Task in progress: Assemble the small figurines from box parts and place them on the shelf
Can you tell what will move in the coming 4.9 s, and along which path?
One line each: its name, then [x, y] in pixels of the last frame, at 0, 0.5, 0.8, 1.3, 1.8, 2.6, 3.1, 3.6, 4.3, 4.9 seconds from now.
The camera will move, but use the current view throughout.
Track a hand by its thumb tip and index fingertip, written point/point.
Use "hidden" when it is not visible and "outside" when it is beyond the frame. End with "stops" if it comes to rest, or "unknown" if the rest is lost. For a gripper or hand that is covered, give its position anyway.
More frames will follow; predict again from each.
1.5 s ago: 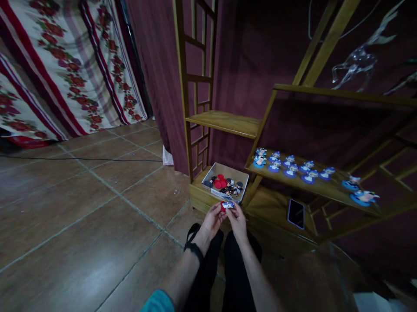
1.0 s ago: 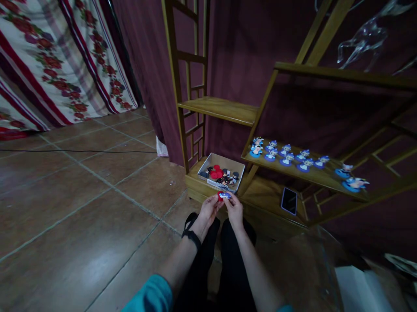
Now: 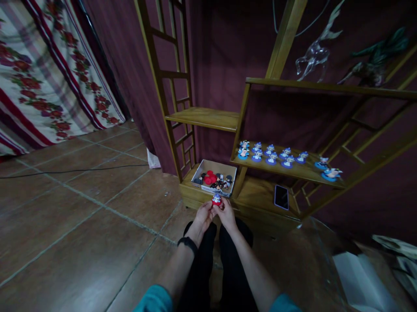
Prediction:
blue and white figurine on blue base: [288, 161] [288, 161] [288, 161] [288, 161] [288, 161] [288, 161] [288, 161] [293, 157] [316, 163] [318, 161]
left hand: [213, 202]/[216, 202] [214, 202]/[215, 197] [216, 204]/[217, 197] stops
right hand: [216, 207]/[219, 197] [217, 206]/[218, 197] [219, 205]/[219, 196] [218, 204]/[218, 195] [219, 206]/[219, 197] [223, 207]/[223, 196] [307, 163]/[306, 156] [294, 159]/[291, 151] [311, 162]/[310, 153] [287, 149]/[282, 145]

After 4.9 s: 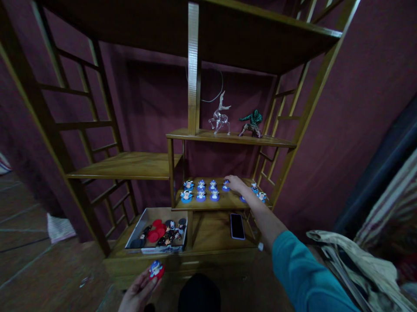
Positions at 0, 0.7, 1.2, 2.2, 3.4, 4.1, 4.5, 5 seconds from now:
blue and white figurine on red base: [156, 270] [155, 270] [156, 269] [157, 268] [187, 246] [184, 250] [163, 271] [165, 277]
blue and white figurine on blue base: [214, 195] [214, 195] [216, 193] [232, 195] stops
blue and white figurine on blue base: [213, 185] [213, 185] [213, 185] [213, 185] [213, 185] [213, 185] [213, 186] [217, 196]
left hand: [157, 283]/[155, 267] [157, 281]/[155, 265] [157, 281]/[155, 266] [158, 280]/[156, 264] [188, 254]/[186, 240] [185, 261]/[182, 244] [163, 282]/[162, 265] [165, 290]/[164, 273]
right hand: [227, 184]/[223, 181] [222, 183]/[219, 179] [217, 193]/[213, 189] [233, 195]/[229, 192] [200, 239]/[195, 227] [215, 192]/[211, 188] [213, 187]/[210, 183] [218, 198]/[213, 193]

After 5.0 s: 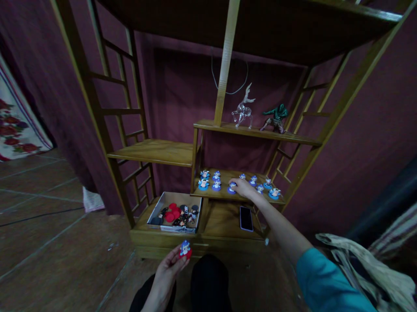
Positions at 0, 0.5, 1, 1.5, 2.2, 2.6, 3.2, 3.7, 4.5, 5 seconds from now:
blue and white figurine on red base: [185, 250] [187, 247] [191, 248] [206, 232] [232, 179] [230, 173] [229, 176] stops
left hand: [186, 259]/[184, 246] [189, 256]/[185, 243] [192, 257]/[188, 243] [208, 239]/[203, 225] [216, 218]/[211, 207] [190, 247]/[189, 241] [177, 257]/[175, 251] stops
right hand: [233, 188]/[229, 183] [234, 187]/[229, 182] [233, 187]/[229, 183] [220, 220]/[215, 209] [234, 181]/[230, 173] [230, 175]/[228, 171] [230, 180]/[227, 175] [230, 176]/[228, 174] [232, 188]/[228, 183] [232, 187]/[227, 185]

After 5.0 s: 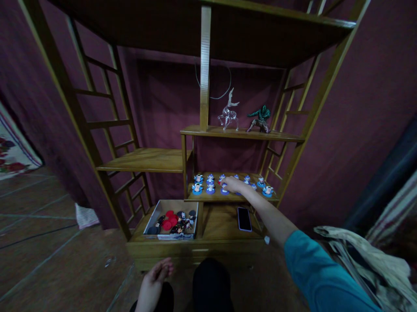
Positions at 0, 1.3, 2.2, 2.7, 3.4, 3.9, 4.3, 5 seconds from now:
left hand: [170, 267]/[170, 261] [172, 266]/[173, 262] [171, 267]/[172, 263] [171, 268]/[172, 263] [169, 270]/[169, 266] [161, 274]/[160, 270] [153, 277]/[154, 272] [160, 243]/[160, 241]
right hand: [226, 189]/[221, 187] [239, 189]/[234, 185] [225, 195]/[221, 181] [225, 192]/[221, 175] [265, 192]/[257, 187] [245, 252]/[234, 246] [238, 254]/[227, 249] [200, 237]/[192, 236]

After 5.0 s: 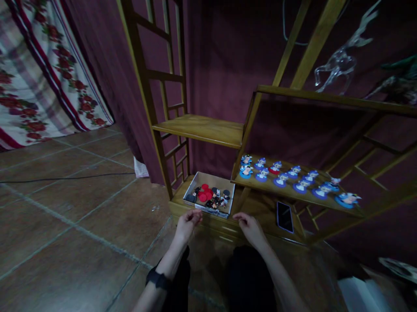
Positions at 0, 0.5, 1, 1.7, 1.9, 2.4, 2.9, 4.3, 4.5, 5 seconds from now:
black round base: hidden hidden hidden [213, 189] [213, 186] [202, 184] [198, 187] [197, 188] [202, 189] [203, 188]
left hand: [202, 215]/[201, 212] [197, 192]/[196, 190] [184, 184]/[185, 182] [188, 185]/[187, 183] [191, 187]/[191, 184] [200, 185]/[201, 185] [194, 185]/[199, 184] [193, 186]/[198, 186] [199, 187]/[203, 186] [201, 186]/[202, 186]
right hand: [242, 222]/[233, 218] [223, 195]/[219, 192] [212, 191]/[211, 188] [212, 192]/[214, 186] [214, 189]/[212, 183] [204, 188]/[200, 183] [207, 188]/[204, 182] [209, 187]/[210, 184] stops

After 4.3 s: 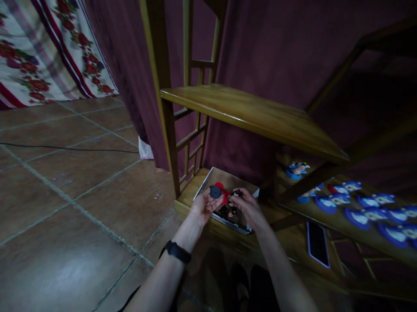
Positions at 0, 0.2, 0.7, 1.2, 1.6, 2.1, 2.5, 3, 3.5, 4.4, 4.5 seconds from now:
black round base: [215, 192] [222, 195] [225, 195] [224, 194] [225, 192] [226, 191] [227, 192] [226, 192] [225, 196] stops
small black and white figurine: [235, 195] [235, 193] [236, 193] [235, 194] [235, 195] [235, 194] [236, 193] [235, 194] [233, 196] [226, 191] [226, 191]
left hand: [211, 190]/[217, 190] [219, 192]/[224, 192] [223, 192]/[223, 193] [222, 192]/[221, 194] [224, 193]/[221, 194] [226, 193]/[226, 194] [227, 193]/[229, 194] [229, 196]/[230, 195] [229, 197]/[229, 197] [221, 197]/[220, 196] [222, 198]/[220, 196]
right hand: [235, 197]/[234, 192] [234, 195]/[234, 189] [232, 196]/[233, 190] [231, 197]/[231, 190] [231, 196]/[230, 191] [232, 195]/[231, 190] [232, 194]/[232, 190] [231, 196]/[231, 191] [229, 198]/[228, 194] [225, 196]/[226, 193] [224, 196]/[226, 194]

